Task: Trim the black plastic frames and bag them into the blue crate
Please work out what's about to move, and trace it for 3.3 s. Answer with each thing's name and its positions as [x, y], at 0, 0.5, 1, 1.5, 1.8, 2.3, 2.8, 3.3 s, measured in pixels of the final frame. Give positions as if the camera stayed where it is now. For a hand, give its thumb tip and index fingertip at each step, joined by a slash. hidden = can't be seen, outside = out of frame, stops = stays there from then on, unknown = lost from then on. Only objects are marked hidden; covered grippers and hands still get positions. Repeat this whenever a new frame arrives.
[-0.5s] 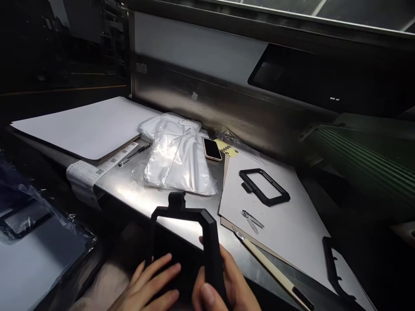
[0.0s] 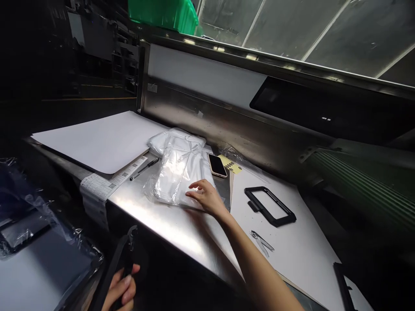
black plastic frame: hidden hidden outside [165, 206] [215, 154] [191, 301] outside outside
clear plastic bag: [182, 177] [188, 191] [200, 249] [277, 261] [335, 269] [277, 291] outside outside
clear plastic bag: hidden hidden hidden [209, 212] [244, 198] [263, 192] stops
right hand: [187, 189]/[188, 188] [196, 204]/[197, 213] outside unknown

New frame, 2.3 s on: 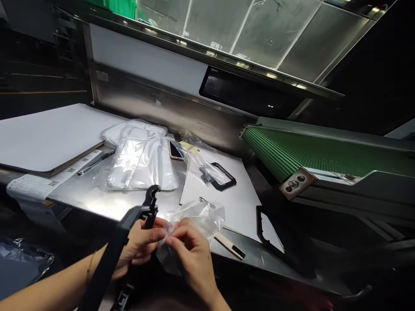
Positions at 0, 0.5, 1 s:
black plastic frame: [123, 255] [86, 298] outside
clear plastic bag: [191, 226] [151, 308] [154, 285]
left hand: [166, 225]/[163, 228] [120, 271]/[112, 278] [134, 297]/[139, 258]
right hand: [168, 237]/[171, 244] [201, 298]/[197, 305] [174, 261]/[170, 266]

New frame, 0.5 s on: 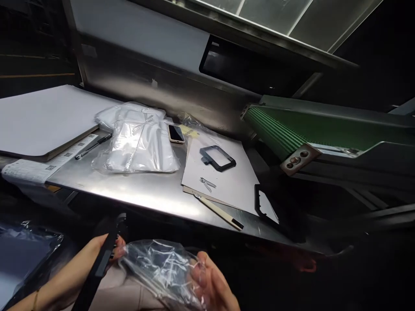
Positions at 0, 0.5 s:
black plastic frame: [102, 263] [129, 307]
clear plastic bag: [162, 270] [163, 253]
left hand: [132, 241]/[124, 247] [145, 262]/[147, 232]
right hand: [208, 260]/[203, 266] [180, 233]/[176, 237]

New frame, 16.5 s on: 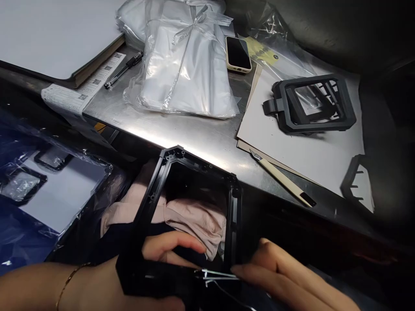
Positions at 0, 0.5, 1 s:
black plastic frame: [185, 226] [184, 218] [183, 210]

